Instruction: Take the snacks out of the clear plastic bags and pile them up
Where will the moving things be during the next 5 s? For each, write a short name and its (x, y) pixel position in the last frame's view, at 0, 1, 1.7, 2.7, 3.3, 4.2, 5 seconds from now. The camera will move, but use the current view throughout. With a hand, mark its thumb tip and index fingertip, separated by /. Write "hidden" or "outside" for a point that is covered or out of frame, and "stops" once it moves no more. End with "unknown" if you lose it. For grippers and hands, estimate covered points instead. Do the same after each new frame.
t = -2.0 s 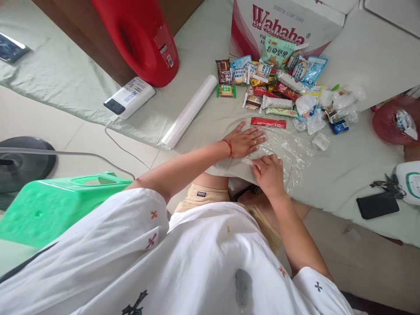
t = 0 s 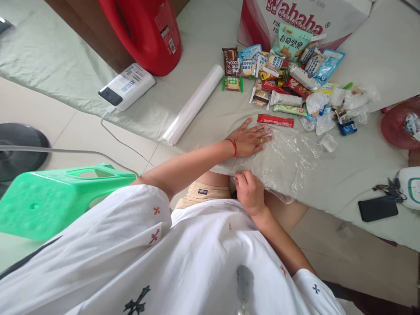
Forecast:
red stick packet: (275, 121) (275, 121) (275, 121) (275, 121) (275, 121) (273, 121) (282, 113)
green and white snack bar: (289, 109) (289, 109) (289, 109) (289, 109) (289, 109) (289, 109) (297, 87)
left hand: (265, 146)/(274, 138) (265, 146)/(275, 138) (265, 146)/(274, 138) (264, 146)/(274, 138) (265, 145)/(273, 138) (260, 157)/(265, 145) (260, 157)/(266, 145)
right hand: (238, 176)/(236, 178) (233, 177)/(231, 179) (243, 166)/(239, 166) (241, 163)/(239, 163) (233, 182)/(231, 183) (279, 125)/(278, 119) (287, 117)/(289, 99)

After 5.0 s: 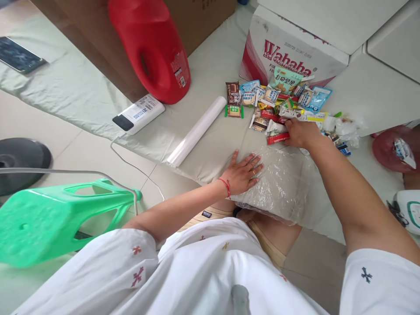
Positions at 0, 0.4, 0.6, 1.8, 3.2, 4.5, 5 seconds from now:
clear plastic wrap sheet: (277, 182) (276, 183) (275, 184) (272, 182) (270, 183) (271, 191) (271, 185)
red stick packet: (278, 137) (276, 143) (269, 179) stops
red stick packet: hidden hidden (280, 134) (280, 151) (278, 177) stops
white snack bar: (276, 128) (275, 133) (277, 130) (276, 136) (276, 162) stops
green and white snack bar: (291, 115) (288, 121) stops
left hand: (259, 179)/(264, 167) (259, 179)/(264, 166) (258, 177)/(263, 163) (258, 177)/(261, 162) (259, 146)/(259, 142) (254, 186)/(247, 186) (275, 152)/(269, 132)
right hand: (284, 140)/(285, 124) (281, 148)/(282, 133) (289, 142)/(289, 136) (272, 150)/(278, 145) (290, 155)/(290, 149) (291, 203)/(279, 195) (307, 166)/(303, 157)

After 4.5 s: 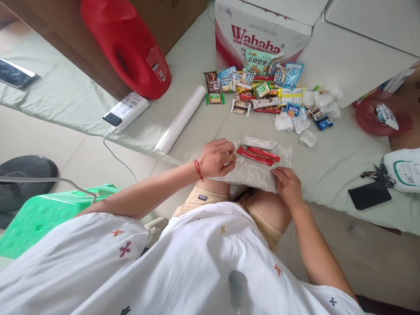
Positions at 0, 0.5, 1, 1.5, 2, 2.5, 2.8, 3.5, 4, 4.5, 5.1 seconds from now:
clear plastic wrap sheet: (256, 166) (257, 163) (256, 162) (253, 170) (258, 170) (263, 171) (263, 172) (260, 172) (260, 165) (254, 164) (253, 162)
white snack bar: (259, 143) (259, 143) (259, 140) (257, 158) (262, 160) (264, 164) (264, 163) (261, 164) (260, 163) (253, 163) (253, 162)
left hand: (236, 160)/(232, 163) (256, 129)/(250, 113) (232, 132)/(236, 134) (225, 158)/(225, 162) (259, 164)/(257, 154) (257, 167)/(258, 157) (257, 167)/(258, 158) (256, 167)/(257, 164) (255, 167)/(256, 164) (247, 173)/(244, 166) (235, 153)/(234, 152)
right hand: (278, 176)/(267, 172) (288, 139)/(284, 131) (281, 139)/(281, 139) (275, 171)/(268, 168) (277, 175)/(269, 170) (268, 184)/(264, 183) (280, 159)/(277, 161) (266, 164)/(263, 161) (266, 170)/(262, 169) (264, 161)/(264, 163) (268, 160)/(262, 155)

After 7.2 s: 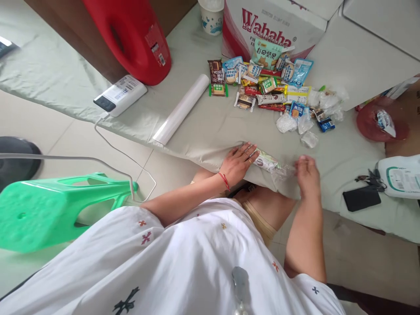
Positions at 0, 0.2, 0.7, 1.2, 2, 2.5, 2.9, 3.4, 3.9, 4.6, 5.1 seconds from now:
clear plastic wrap sheet: (270, 164) (271, 165) (272, 164) (273, 165) (260, 157) (259, 151) (258, 153) (274, 144) (259, 151) (261, 163) (320, 185)
red stick packet: hidden hidden hidden hidden hidden hidden hidden (276, 150) (264, 151) (269, 158) (325, 181)
white snack bar: (265, 161) (267, 161) (267, 161) (267, 162) (259, 155) (257, 149) (256, 150) (272, 141) (254, 152) (259, 164) (318, 186)
left hand: (248, 161)/(260, 153) (247, 161)/(261, 154) (249, 161)/(261, 155) (249, 162)/(261, 155) (250, 163)/(261, 156) (260, 170)/(274, 158) (258, 162)/(271, 158) (271, 151)/(272, 137) unknown

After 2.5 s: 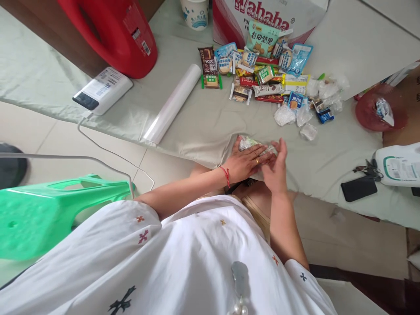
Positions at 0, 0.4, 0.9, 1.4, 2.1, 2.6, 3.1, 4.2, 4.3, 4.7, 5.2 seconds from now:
clear plastic wrap sheet: (257, 147) (256, 148) (272, 139) (257, 147) (260, 159) (319, 179) hidden hidden hidden hidden hidden
red stick packet: hidden hidden (275, 146) (262, 147) (267, 154) (323, 175) hidden hidden hidden hidden hidden
white snack bar: (255, 145) (254, 146) (270, 136) (252, 149) (257, 161) (317, 179) hidden hidden hidden hidden hidden
crumpled clear plastic wrap: (285, 116) (285, 116) (285, 116) (285, 116) (285, 116) (285, 116) (285, 116) (274, 103) (267, 108) (268, 116) (263, 108)
left hand: (258, 166)/(273, 154) (256, 158)/(270, 153) (270, 147)/(270, 132) unknown
right hand: (262, 162)/(278, 139) (270, 165)/(271, 151) (272, 149)/(283, 125) (256, 164)/(254, 166) (261, 165)/(253, 170) (328, 184)/(322, 188) (389, 102)/(383, 107) (279, 105)/(279, 108) (270, 110)/(272, 112) (271, 112)/(273, 117) (272, 113)/(272, 114)

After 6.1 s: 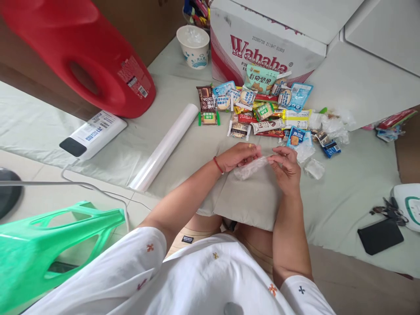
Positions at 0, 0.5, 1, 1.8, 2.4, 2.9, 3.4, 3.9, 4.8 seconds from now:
crumpled clear plastic wrap: (253, 166) (259, 160) (271, 156) (272, 155) (273, 155) (279, 170) (270, 173) (270, 183) (272, 184)
left hand: (263, 144)/(259, 157) (268, 159)/(258, 155) (256, 141)/(250, 143) (259, 141)/(261, 148) (256, 140)/(250, 141) (256, 136)/(246, 141) (259, 146)/(249, 149) (263, 145)/(254, 153) (249, 143)/(247, 151)
right hand: (270, 160)/(268, 159) (268, 156)/(266, 161) (299, 153)/(295, 162) unknown

